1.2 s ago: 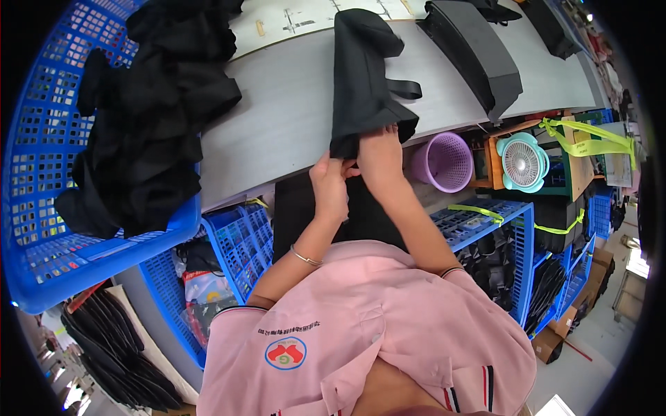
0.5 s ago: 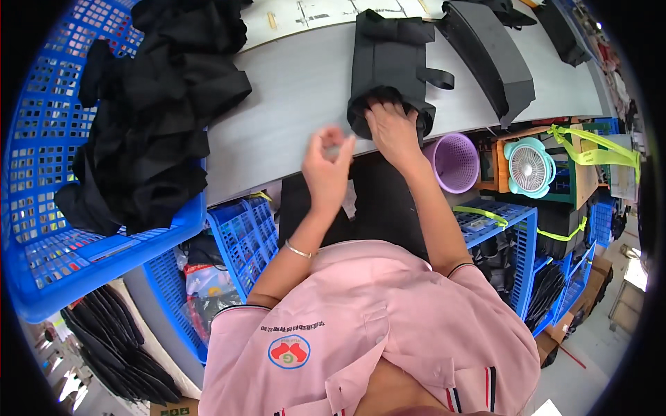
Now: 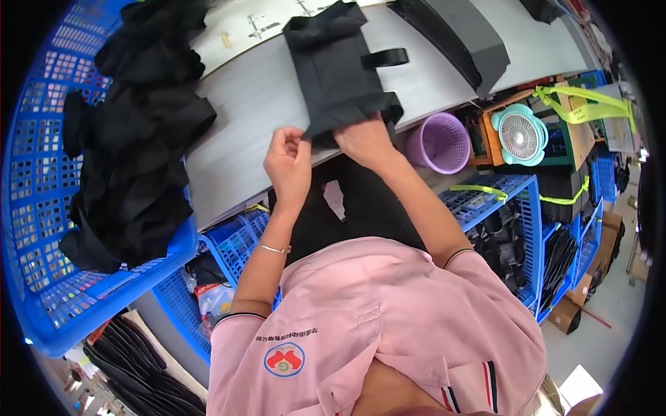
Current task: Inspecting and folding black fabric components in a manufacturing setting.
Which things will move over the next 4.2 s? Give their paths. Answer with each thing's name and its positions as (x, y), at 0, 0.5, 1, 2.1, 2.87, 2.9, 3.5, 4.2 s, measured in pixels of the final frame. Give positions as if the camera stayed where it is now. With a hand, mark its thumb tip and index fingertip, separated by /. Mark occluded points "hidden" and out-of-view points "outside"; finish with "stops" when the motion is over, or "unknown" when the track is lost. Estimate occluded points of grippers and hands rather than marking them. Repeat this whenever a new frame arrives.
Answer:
black fabric pouch with strap loop: (337, 73) (327, 81) (331, 106) (355, 168) (357, 174) (358, 173) (368, 183) (497, 229)
left hand: (310, 138)/(304, 131) (392, 124)/(396, 128) (344, 102)/(353, 93) (323, 162)/(330, 149) (343, 172)/(341, 160) (343, 172)/(341, 159) (349, 200)/(346, 175) (365, 189)/(365, 172)
right hand: (338, 129)/(336, 115) (325, 140)/(323, 120) (325, 156)/(323, 141) (390, 167)/(383, 156) (385, 155)/(384, 143) (385, 156)/(382, 145) (403, 196)/(391, 190) (502, 246)/(500, 245)

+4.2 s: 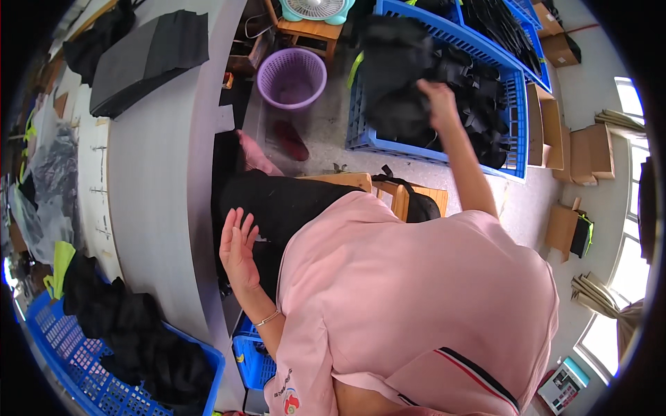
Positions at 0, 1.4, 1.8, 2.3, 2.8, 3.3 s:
black fabric sleeve piece: hidden (128, 232) (152, 232) (188, 209) (177, 269) (190, 246)
left hand: (235, 227)/(231, 210) (146, 248)/(138, 244) (183, 241)/(171, 232) (242, 236)/(237, 227) (122, 275)/(125, 268) (162, 257)/(162, 255)
right hand: (419, 84)/(419, 83) (174, 240)/(159, 247) (212, 217)/(207, 211) (148, 194)/(149, 195) (236, 259)/(239, 260) (178, 218)/(177, 219)

